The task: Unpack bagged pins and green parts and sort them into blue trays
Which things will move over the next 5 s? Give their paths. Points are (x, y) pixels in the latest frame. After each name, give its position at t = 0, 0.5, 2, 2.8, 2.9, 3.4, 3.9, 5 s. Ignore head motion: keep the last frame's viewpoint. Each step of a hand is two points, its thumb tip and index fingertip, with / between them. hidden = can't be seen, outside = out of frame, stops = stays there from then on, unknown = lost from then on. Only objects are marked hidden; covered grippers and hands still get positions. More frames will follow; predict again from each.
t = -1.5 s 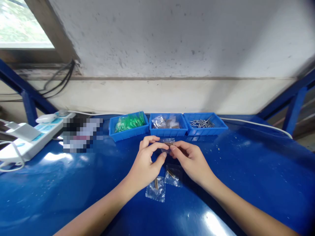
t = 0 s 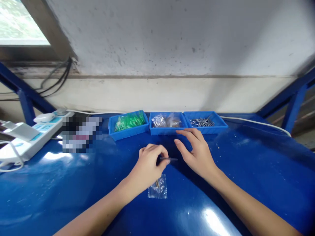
small clear bag of brass pins: (167, 159) (168, 147) (164, 146) (164, 148) (166, 147) (167, 148) (166, 151) hidden
small clear bag of brass pins: (157, 187) (157, 187) (157, 187) (157, 187) (157, 187) (157, 187) (157, 187) (162, 173)
left hand: (168, 161)/(167, 160) (164, 146)/(166, 149) (163, 147)/(163, 153) (161, 145)/(164, 152) (161, 147)/(163, 152) (166, 158)/(168, 161) (162, 144)/(168, 156) (158, 179)/(158, 171)
right hand: (177, 141)/(175, 133) (172, 146)/(173, 154) (178, 152)/(168, 148) (174, 153)/(165, 148) (175, 152)/(166, 146) (171, 149)/(166, 154) (174, 153)/(165, 148) (184, 137)/(184, 125)

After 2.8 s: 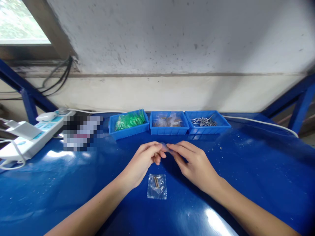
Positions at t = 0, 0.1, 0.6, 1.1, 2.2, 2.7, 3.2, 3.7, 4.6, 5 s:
small clear bag of brass pins: (157, 186) (157, 186) (157, 186) (157, 186) (162, 173) (163, 154) (175, 81) (160, 82) (168, 92) (167, 91)
left hand: (162, 145)/(165, 152) (162, 147)/(164, 152) (166, 158)/(169, 162) (162, 144)/(169, 156) (158, 179)/(158, 171) (156, 152)/(158, 154) (154, 74)/(159, 99) (158, 81)/(159, 85) (169, 91)/(168, 101) (168, 93)/(164, 105)
right hand: (175, 154)/(166, 148) (176, 152)/(167, 146) (172, 149)/(166, 154) (175, 154)/(166, 148) (186, 137)/(185, 124) (171, 146)/(167, 150) (191, 75)/(188, 74) (173, 87)/(169, 79) (172, 91)/(171, 101) (173, 83)/(170, 92)

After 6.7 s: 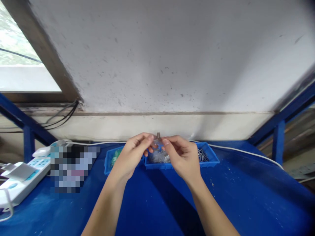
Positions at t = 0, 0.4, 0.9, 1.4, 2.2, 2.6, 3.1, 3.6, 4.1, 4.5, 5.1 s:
small clear bag of brass pins: (157, 141) (160, 151) hidden hidden hidden hidden hidden hidden hidden hidden hidden
blue plastic tray: (161, 157) (161, 157) (164, 156) (162, 163) (160, 174) (160, 171) (159, 166) (165, 165) (166, 166) (159, 165) (158, 170)
blue plastic tray: (202, 155) (202, 155) (202, 155) (202, 161) (202, 162) (203, 162) (198, 169) (195, 171) (191, 165) (192, 166) (194, 167)
bunch of loose silver pins: (202, 155) (202, 155) (202, 155) (199, 158) (200, 162) (201, 164) (196, 171) (193, 170) (183, 169) (185, 173) (190, 188)
bunch of clear bags of pins: (159, 156) (159, 156) (171, 155) (162, 160) (159, 177) (160, 174) (160, 168) (164, 174) (167, 180) (170, 185) (164, 187)
left hand: (150, 134)/(154, 140) (158, 154)/(157, 150) (181, 163)/(175, 144) (169, 180)/(177, 175) (148, 182)/(152, 174) (155, 192)/(151, 195) (155, 187)/(158, 185) (164, 189)/(174, 185) (177, 196)/(162, 168) (161, 195)/(159, 174) (146, 197)/(159, 183)
right hand: (164, 142)/(161, 143) (192, 127)/(186, 130) (179, 133)/(176, 133) (194, 163)/(194, 168) unknown

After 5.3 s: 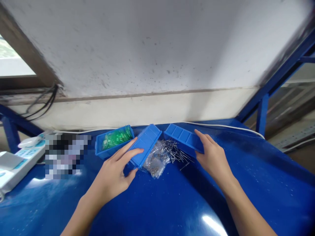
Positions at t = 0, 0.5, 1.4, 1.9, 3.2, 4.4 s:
blue plastic tray: (115, 142) (115, 142) (115, 142) (115, 142) (115, 142) (122, 156)
blue plastic tray: (145, 146) (148, 127) (131, 115) (144, 121) (155, 133) (156, 137)
blue plastic tray: (184, 139) (195, 132) (166, 127) (180, 135) (187, 127) (185, 134)
bunch of bags of green parts: (117, 138) (117, 138) (117, 138) (117, 138) (117, 138) (148, 163)
left hand: (133, 167)/(141, 152) (142, 134)/(141, 120) (117, 117)/(110, 109) (132, 120)/(127, 115) (151, 140)/(154, 131) (138, 158)/(162, 134)
right hand: (200, 150)/(195, 130) (211, 142)/(207, 125) (175, 117)/(177, 115) (186, 124)/(188, 122) (197, 124)/(199, 122) (153, 174)/(158, 150)

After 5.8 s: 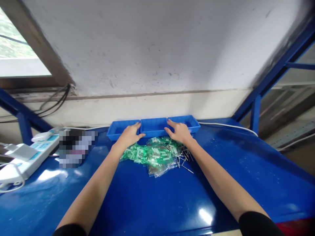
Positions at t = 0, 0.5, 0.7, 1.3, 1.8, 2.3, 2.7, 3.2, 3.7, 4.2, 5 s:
blue plastic tray: (124, 130) (119, 137) stops
blue plastic tray: (155, 127) (153, 133) stops
bunch of bags of green parts: (153, 153) (153, 153) (153, 153) (149, 161) (151, 160) (148, 155) stops
left hand: (144, 134)/(142, 123) (143, 141)/(141, 131) (145, 141)/(143, 131) (139, 150)/(140, 151) (147, 156)/(150, 156) (147, 152)/(152, 152) (148, 159)/(148, 152) (148, 160)/(153, 161) (146, 163)/(151, 161) (145, 156)/(152, 161) (146, 155)/(151, 167)
right hand: (165, 129)/(165, 123) (167, 138)/(166, 127) (167, 136)/(166, 128) (154, 159)/(150, 153) (163, 162)/(154, 151) (165, 163)/(162, 164) (161, 162)/(159, 163) (164, 164)/(154, 155) (163, 163)/(157, 162) (163, 165)/(152, 156) (164, 165)/(154, 158)

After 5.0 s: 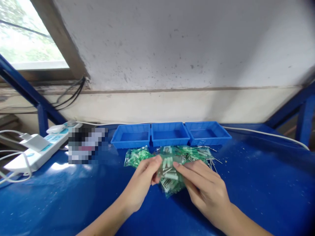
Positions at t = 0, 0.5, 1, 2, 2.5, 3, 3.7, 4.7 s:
bag of green anchors and screws: (168, 167) (129, 138) stops
bag of green anchors and screws: hidden (151, 169) (151, 169) (151, 169) (144, 198) (145, 219) stops
bag of green anchors and screws: (171, 186) (171, 186) (171, 186) (171, 184) (182, 199) (195, 216) stops
bag of green anchors and screws: hidden hidden hidden hidden (159, 169) (170, 169) (174, 171) (166, 162)
left hand: (162, 160)/(168, 175) (134, 138)/(128, 133) (131, 150)/(125, 152) (135, 146)/(132, 146) (149, 153)/(155, 160) (154, 153)/(161, 176) (166, 181)/(177, 183) (161, 164)/(159, 171)
right hand: (186, 175)/(175, 165) (192, 181)/(191, 192) (190, 179)/(181, 182) (177, 183)/(169, 181) (163, 182)/(158, 184) (183, 171)/(173, 166) (181, 166)/(180, 178) (182, 177)/(171, 163)

